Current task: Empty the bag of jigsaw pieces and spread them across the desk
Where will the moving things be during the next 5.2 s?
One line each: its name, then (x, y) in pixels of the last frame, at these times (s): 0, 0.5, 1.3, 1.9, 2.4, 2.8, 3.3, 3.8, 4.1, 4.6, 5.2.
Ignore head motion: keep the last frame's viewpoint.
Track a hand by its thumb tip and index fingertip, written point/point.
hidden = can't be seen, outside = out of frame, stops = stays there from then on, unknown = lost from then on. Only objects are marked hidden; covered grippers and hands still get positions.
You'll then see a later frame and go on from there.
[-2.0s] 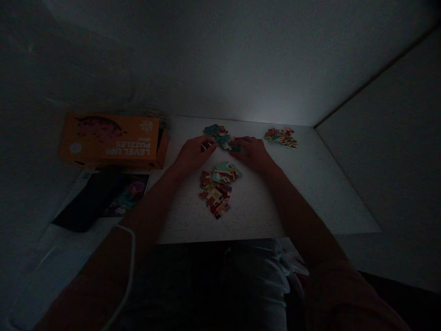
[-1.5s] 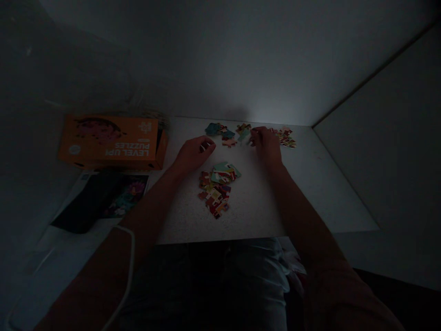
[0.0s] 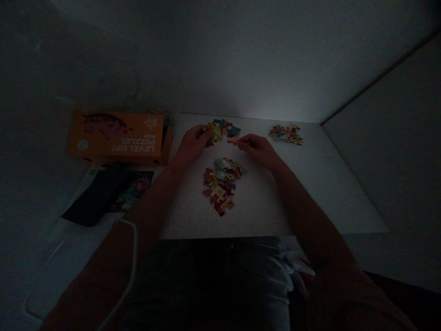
yellow-green jigsaw piece: (216, 131) (230, 139) (272, 131) (272, 131) (272, 131) (272, 131) (272, 131) (272, 131) (272, 131) (272, 131) hidden
mint jigsaw piece with teal back: hidden hidden (217, 131) (221, 136) (219, 141) (222, 160) stops
left hand: (213, 129)/(212, 133) (224, 131)/(221, 138) (222, 128)/(213, 136) (225, 136)/(219, 141) (225, 146)/(226, 142) (212, 137)/(213, 129) (213, 138)/(213, 135) stops
right hand: (236, 145)/(237, 147) (237, 140)/(239, 147) (284, 129)/(294, 127) (242, 138)/(245, 141) (245, 138)/(247, 148) (238, 147)/(244, 151) (242, 144)/(246, 143) (245, 146)/(247, 142) (245, 147)/(247, 145) (242, 149)/(248, 147) (261, 136)/(268, 138)

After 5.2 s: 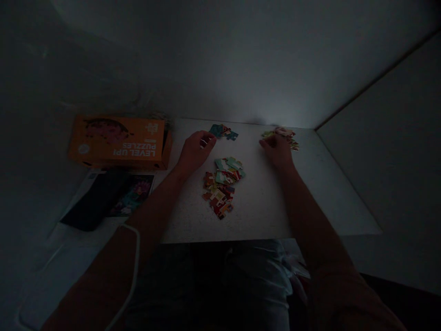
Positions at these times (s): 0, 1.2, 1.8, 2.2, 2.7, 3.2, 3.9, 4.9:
left hand: (213, 140)/(213, 139) (212, 142)/(211, 141) (210, 144)/(208, 137) (213, 146)/(211, 135) (213, 148)/(210, 134) (216, 151)/(215, 142) (207, 134)/(207, 142) (217, 135)/(207, 142)
right hand: (259, 140)/(265, 142) (238, 146)/(240, 140) (224, 148)/(218, 142) (225, 149)/(222, 141) (221, 154)/(218, 151) (221, 150)/(223, 146) (224, 150)/(228, 144) (227, 149)/(229, 140)

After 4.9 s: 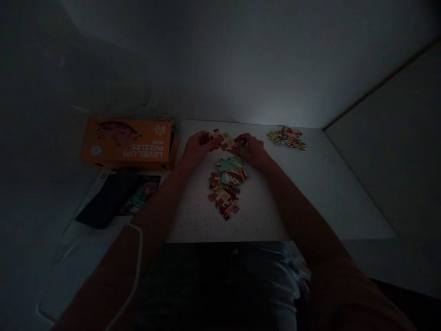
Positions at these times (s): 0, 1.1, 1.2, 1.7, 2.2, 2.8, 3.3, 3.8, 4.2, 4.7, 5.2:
red patterned jigsaw piece: (216, 138) (236, 165) (236, 165) (236, 165) (236, 165) (236, 165) hidden hidden hidden hidden hidden
yellow and orange jigsaw piece: (227, 142) (226, 144) (228, 145) (233, 143) (228, 142) (222, 158) (222, 158) (222, 158) (222, 158) (222, 158) hidden
pink jigsaw piece: (234, 145) (234, 144) (234, 143) (242, 136) (245, 133) (242, 129) (259, 118) (272, 132) (267, 134) (250, 130) (224, 160)
left hand: (223, 136)/(213, 143) (221, 140)/(221, 136) (222, 141)/(223, 137) (226, 147)/(223, 139) (222, 143)/(221, 142) (218, 139)/(216, 142) (218, 142)/(216, 143) (217, 141)/(215, 143) (217, 140)/(215, 142) (217, 139)/(215, 142) (227, 148)/(227, 145)
right hand: (232, 150)/(234, 141) (232, 151)/(237, 141) (234, 148)/(240, 139) (241, 136)/(244, 135) (250, 127)/(251, 135) (248, 129)/(248, 134) (253, 126)/(256, 132) (264, 134)/(269, 129) (264, 135)/(274, 133) (249, 137)/(259, 124) (238, 149)/(237, 147)

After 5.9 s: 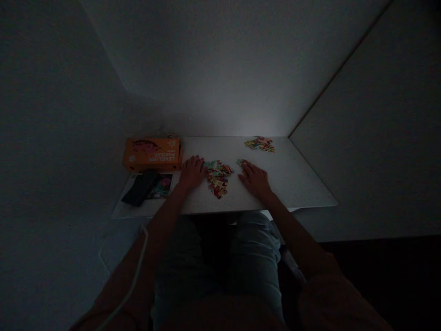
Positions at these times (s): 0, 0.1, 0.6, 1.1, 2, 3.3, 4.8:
mint green jigsaw piece: (240, 163) (241, 163) (247, 168) (250, 163) stops
mint and white jigsaw piece: hidden hidden hidden hidden (212, 165) (212, 165) (227, 160)
left hand: (207, 168)/(204, 159) (204, 172)/(201, 163) (207, 193)/(198, 177) (213, 188)/(215, 174) (214, 193)/(212, 178) (210, 194)/(209, 187) (215, 192)/(213, 176)
right hand: (241, 175)/(240, 162) (240, 176)/(241, 163) (244, 177)/(247, 169) (230, 190)/(224, 176) (231, 185)/(231, 169) (232, 190)/(227, 182) (228, 174)/(226, 164)

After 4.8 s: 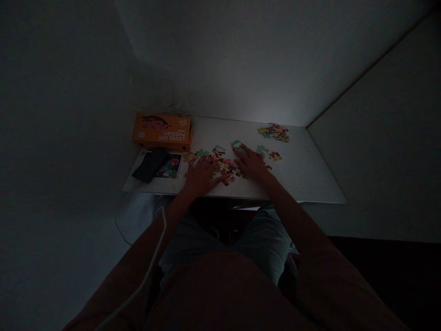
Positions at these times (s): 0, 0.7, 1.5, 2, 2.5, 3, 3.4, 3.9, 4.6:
mint and white jigsaw piece: (237, 145) (242, 144) (249, 142) (249, 142) (249, 142) (249, 142) (249, 142) (249, 142) hidden
mint green jigsaw piece: (202, 154) (202, 154) (202, 154) (202, 154) (213, 146) (213, 144) (213, 142) stops
dark red jigsaw piece: hidden (232, 174) (232, 174) (232, 174) (232, 174) (232, 174) (232, 174) (234, 168) (219, 163)
left hand: (223, 176)/(221, 161) (240, 158)/(239, 148) (233, 174)/(230, 154) (217, 172)/(201, 155) (229, 168)/(218, 147) (232, 153)/(219, 136) (228, 140)/(211, 128) (236, 166)/(225, 146) (215, 167)/(209, 153)
right hand: (237, 160)/(235, 150) (249, 165)/(247, 160) (241, 176)/(236, 167) (243, 172)/(250, 158) (249, 166)/(258, 152) (249, 165)/(258, 152) (249, 165)/(258, 152) (249, 165)/(257, 151) (238, 167)/(247, 148)

